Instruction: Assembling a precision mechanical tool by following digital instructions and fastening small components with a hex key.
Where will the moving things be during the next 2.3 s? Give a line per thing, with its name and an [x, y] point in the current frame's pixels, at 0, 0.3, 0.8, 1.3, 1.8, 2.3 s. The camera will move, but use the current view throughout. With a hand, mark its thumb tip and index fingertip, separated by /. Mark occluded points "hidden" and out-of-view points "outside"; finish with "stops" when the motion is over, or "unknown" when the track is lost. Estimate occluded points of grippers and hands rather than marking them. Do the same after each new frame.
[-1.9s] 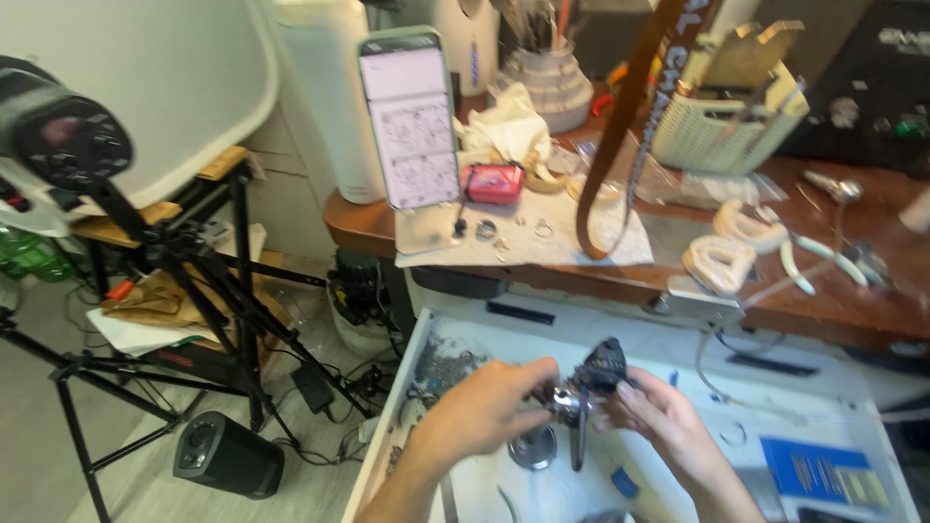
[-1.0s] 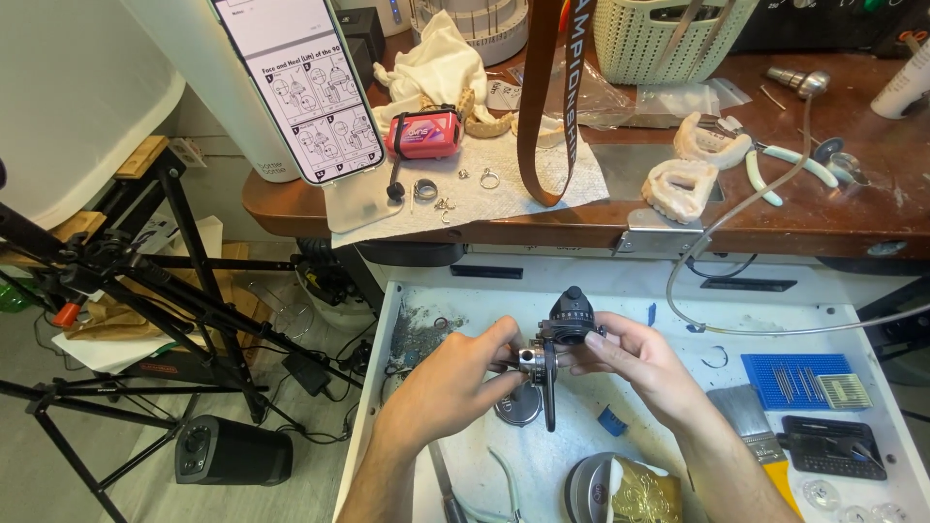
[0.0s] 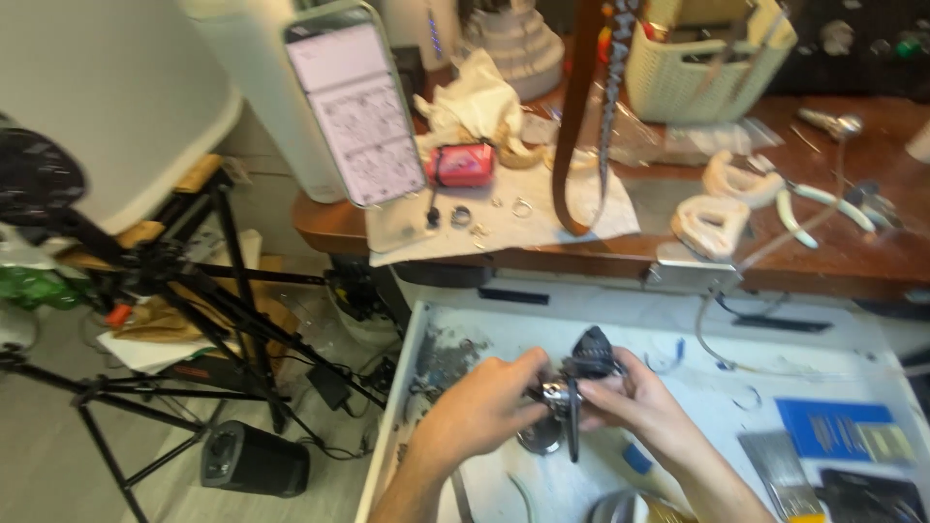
left hand: [548, 410]/[547, 392] [450, 297]/[451, 269] [398, 207]/[372, 155] [401, 215]/[363, 160] [397, 215]/[364, 162] [398, 229]/[369, 183]

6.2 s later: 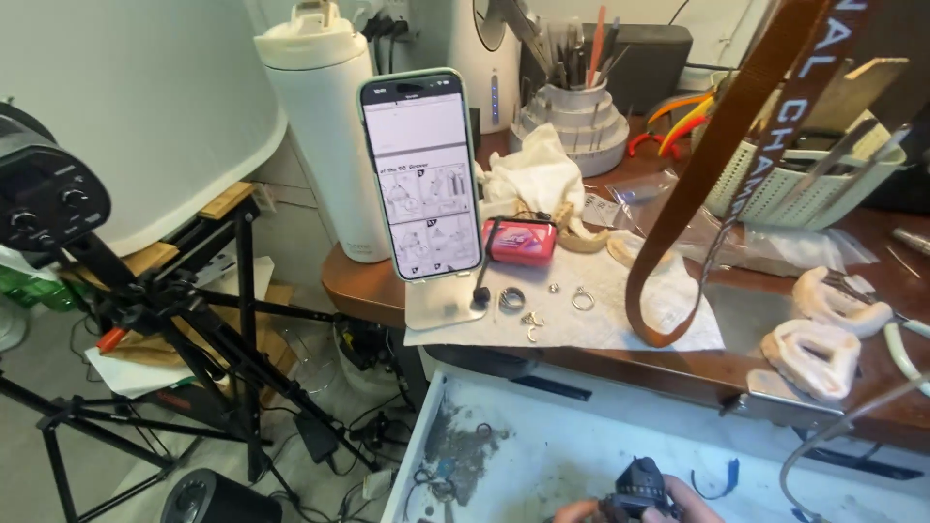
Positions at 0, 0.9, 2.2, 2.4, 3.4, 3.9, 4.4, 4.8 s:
black and chrome angle fixture tool: [634, 497] outside outside outside outside outside outside outside
left hand: outside/[586, 474] outside/[609, 511] outside outside outside/[584, 496] outside/[587, 490] outside/[613, 500] outside/[607, 500]
right hand: [641, 497]/[625, 481] outside outside outside outside outside outside outside

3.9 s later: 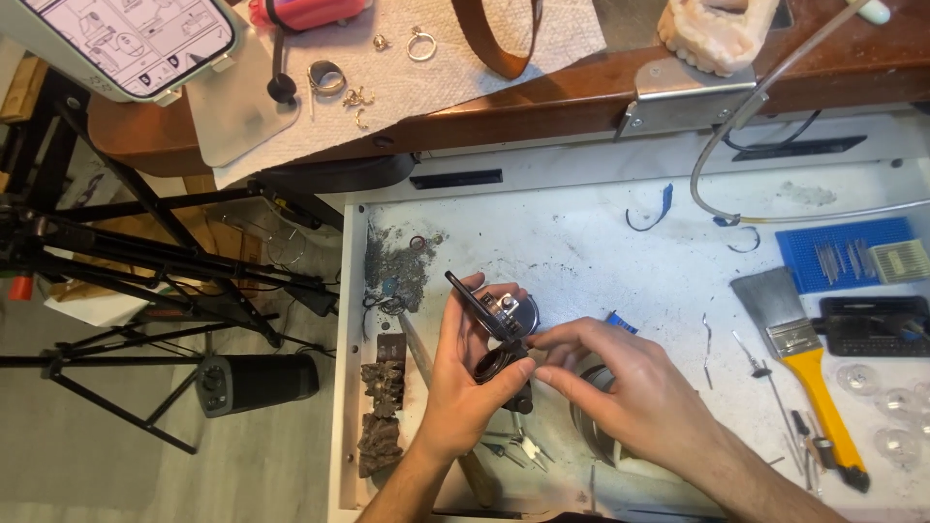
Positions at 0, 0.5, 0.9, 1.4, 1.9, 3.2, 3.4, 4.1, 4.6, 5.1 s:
black and chrome angle fixture tool: [503, 341] [546, 330] [545, 329] [538, 329] [546, 327] [548, 326] [544, 327] [526, 324] [514, 322] [530, 331]
left hand: [531, 361]/[488, 281] [579, 354]/[516, 282] [586, 357]/[511, 284] [572, 345]/[508, 283] [578, 345]/[507, 280] [578, 345]/[504, 281] [575, 343]/[502, 280] [572, 348]/[493, 278] [569, 355]/[491, 280] [563, 348]/[491, 273]
right hand: [542, 381]/[536, 351] [573, 367]/[563, 339] [567, 365]/[565, 333] [559, 353]/[567, 342] [565, 348]/[579, 341] [568, 345]/[582, 339] [565, 344]/[584, 346] [584, 339]/[570, 353] [557, 345]/[561, 352] [627, 312]/[614, 308]

